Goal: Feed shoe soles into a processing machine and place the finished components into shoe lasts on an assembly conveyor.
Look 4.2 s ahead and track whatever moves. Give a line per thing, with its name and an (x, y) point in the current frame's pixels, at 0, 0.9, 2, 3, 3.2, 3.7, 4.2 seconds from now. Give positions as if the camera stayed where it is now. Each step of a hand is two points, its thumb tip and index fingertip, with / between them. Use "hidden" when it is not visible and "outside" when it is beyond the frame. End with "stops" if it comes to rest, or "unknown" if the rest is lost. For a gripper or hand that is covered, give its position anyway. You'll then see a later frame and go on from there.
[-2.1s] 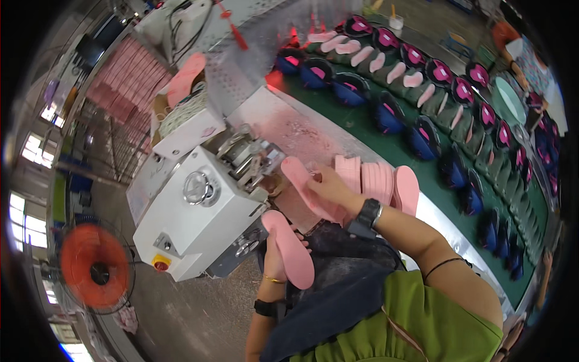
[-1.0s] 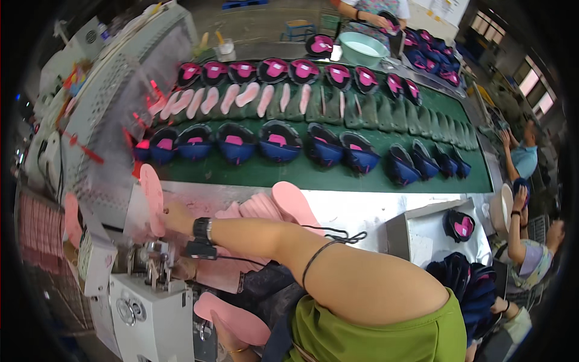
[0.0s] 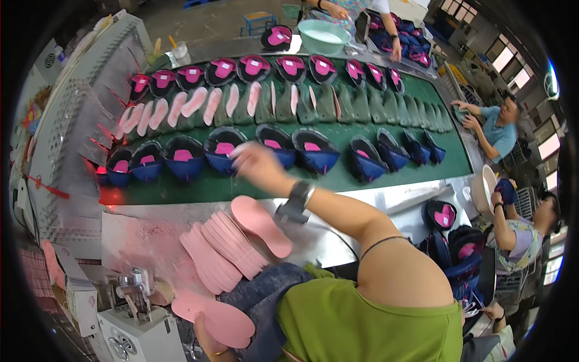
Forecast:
pink shoe sole: hidden (132, 283) (226, 129) (333, 99) stops
pink shoe sole: hidden hidden hidden (196, 304) (167, 290) (115, 272) (119, 236)
thin stack of pink soles: (214, 318) (220, 335) (210, 323) (204, 314) (210, 329) (223, 332) (221, 340)
left hand: (198, 312)/(206, 303) (198, 331)/(211, 318) (201, 319)/(205, 312) (188, 308)/(195, 297) (187, 326)/(196, 309) (199, 327)/(213, 313) (198, 336)/(212, 325)
right hand: (250, 163)/(247, 159) (148, 267)/(148, 253) (233, 139)/(236, 137) (193, 294)/(196, 288) (173, 274)/(171, 264) (153, 260)/(145, 247) (130, 245)/(135, 245)

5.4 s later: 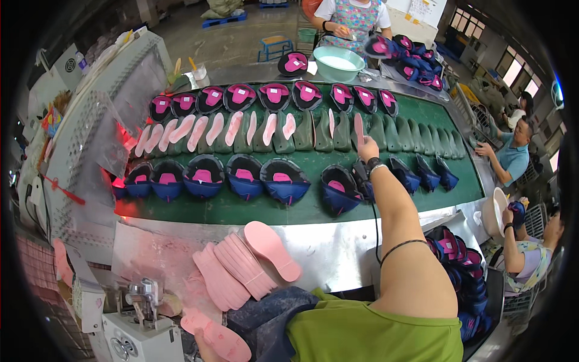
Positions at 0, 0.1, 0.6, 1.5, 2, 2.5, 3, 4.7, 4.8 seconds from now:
pink shoe sole: (359, 129) (322, 130) stops
pink shoe sole: hidden hidden (212, 320) (156, 295) (142, 236) (354, 125) (333, 136) stops
pink shoe sole: hidden hidden hidden hidden hidden hidden hidden (137, 236) (191, 192)
thin stack of pink soles: (215, 335) (219, 326) (218, 326) (237, 340) (226, 341) (216, 327) (221, 329) (234, 342) (228, 339)
left hand: (201, 331)/(214, 324) (205, 327)/(217, 321) (215, 318)/(217, 311) (224, 336)/(236, 325) (212, 337)/(224, 329) (204, 325)/(211, 318) (211, 324)/(220, 318) (221, 340)/(237, 330) (210, 337)/(226, 327)
right hand: (360, 141)/(362, 137) (362, 140)/(362, 134) (224, 302)/(228, 297) (166, 264)/(167, 255) (158, 240)/(162, 241) (354, 139)/(356, 133) (253, 200)/(250, 197) (171, 226)/(175, 230) (212, 193)/(214, 195)

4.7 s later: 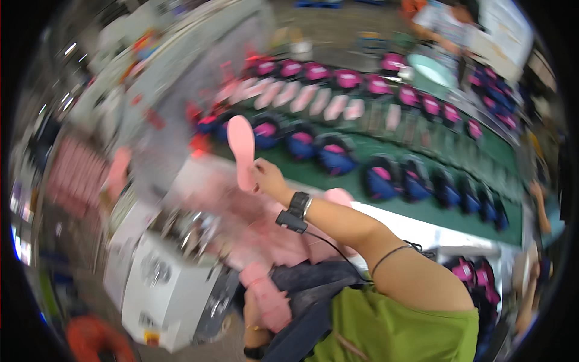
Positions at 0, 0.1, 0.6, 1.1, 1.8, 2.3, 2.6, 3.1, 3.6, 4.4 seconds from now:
pink shoe sole: (242, 152) (315, 131) (442, 145) (434, 139) stops
pink shoe sole: hidden hidden hidden (280, 250) (171, 231) (184, 213) (256, 157) (448, 147) (450, 136) (450, 136)
thin stack of pink soles: (265, 296) (263, 291) (273, 275) (258, 259) (251, 301) (251, 310) (258, 297) (269, 275) (271, 274) (220, 229)
left hand: (254, 290)/(274, 286) (245, 283)/(263, 280) (276, 280)/(277, 273) (261, 263)/(275, 258) (241, 283)/(260, 277) (235, 293)/(255, 287) (242, 281)/(260, 276) (242, 260)/(260, 261) (240, 262)/(260, 259) (263, 293)/(256, 283)
right hand: (258, 165)/(259, 171) (307, 148)/(308, 152) (443, 160)/(446, 153) (286, 249)/(293, 247) (234, 207)/(237, 197) (215, 201)/(221, 202) (272, 154)/(273, 159) (441, 156)/(444, 155) (355, 168)/(353, 162) (226, 216)/(229, 206)

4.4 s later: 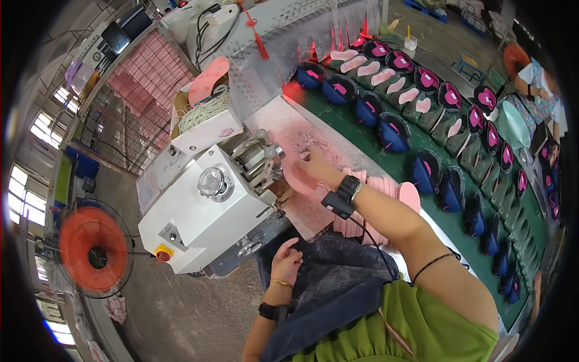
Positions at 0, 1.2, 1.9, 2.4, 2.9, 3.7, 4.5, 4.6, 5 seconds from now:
thin stack of pink soles: (297, 170) (476, 148) (508, 178) stops
thick bundle of pink soles: (351, 208) (351, 208) (348, 200) (323, 198) (311, 241) (322, 244) (320, 258) (318, 257) (313, 249)
left hand: (300, 252)/(296, 240) (314, 224)/(307, 210) (347, 229)/(322, 203) (330, 237)/(297, 208) (315, 234)/(316, 224) (326, 237)/(324, 227) (330, 256)/(329, 242) (327, 253)/(326, 241) (320, 241)/(323, 233)
right hand: (297, 163)/(302, 156) (468, 154)/(468, 157) (460, 164)/(458, 159) (324, 211)/(335, 191) unknown

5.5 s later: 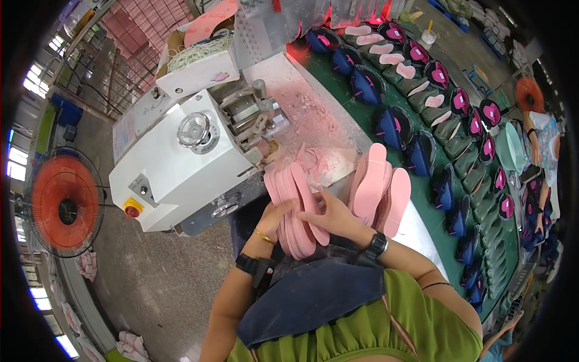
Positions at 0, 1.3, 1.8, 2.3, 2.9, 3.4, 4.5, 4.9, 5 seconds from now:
thick bundle of pink soles: (289, 212) (269, 233) (281, 225) (278, 222) (290, 214) (282, 237) (264, 230) (280, 221) (279, 221)
pink shoe sole: (310, 205) (290, 84) (489, 173) (501, 188) stops
pink shoe sole: hidden hidden hidden hidden hidden (307, 165) (374, 90) (491, 201) (486, 201)
left hand: (296, 201)/(301, 195) (265, 242)/(269, 231) (274, 218)/(287, 219) (272, 206)/(281, 204) (293, 203)/(296, 198) (280, 227)/(289, 223) (264, 236)/(267, 227) (278, 219)/(282, 221) (274, 216)/(283, 222)
right hand: (306, 213)/(313, 189) (270, 119)/(274, 117) (461, 173)/(465, 174) (457, 170)/(460, 164) (305, 203)/(307, 195) (302, 156)/(311, 141) (349, 104)/(345, 108) (474, 204)/(477, 202) (475, 210)/(477, 206)

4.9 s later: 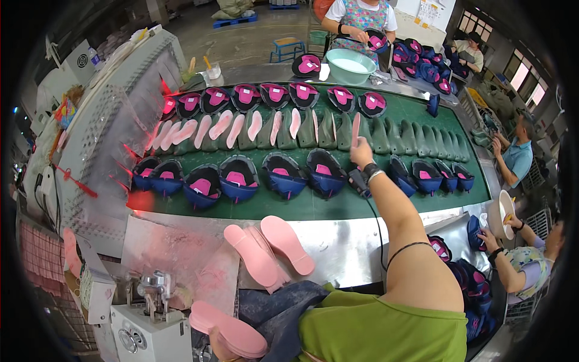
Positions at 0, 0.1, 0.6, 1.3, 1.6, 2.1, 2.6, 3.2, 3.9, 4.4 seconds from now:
thick bundle of pink soles: (228, 329) (227, 330) (233, 321) (245, 339) (242, 339) (241, 345) (234, 332) (237, 326) (232, 340) (243, 344)
pink shoe sole: (356, 129) (354, 133) (333, 138) (333, 138) (333, 138) (333, 138) (333, 138) (333, 138) hidden hidden
pink shoe sole: hidden hidden hidden (156, 304) (142, 294) (136, 251) (349, 133) (342, 144) hidden hidden
pink shoe sole: hidden hidden hidden hidden hidden hidden hidden hidden (226, 314) (170, 277)
left hand: (225, 330)/(230, 328) (220, 331)/(229, 329) (230, 323)/(232, 316) (239, 338)/(239, 329) (238, 339)/(234, 328) (237, 344)/(236, 338) (222, 334)/(227, 326) (230, 327)/(231, 320) (227, 337)/(225, 328) (237, 344)/(235, 332)
right hand: (349, 148)/(351, 142) (357, 148)/(357, 142) (232, 296)/(234, 293) (175, 276)/(174, 266) (177, 266)/(175, 253) (161, 247)/(169, 251) (347, 149)/(349, 145) (237, 292)/(229, 285) (222, 316)/(219, 309) (183, 282)/(178, 268)

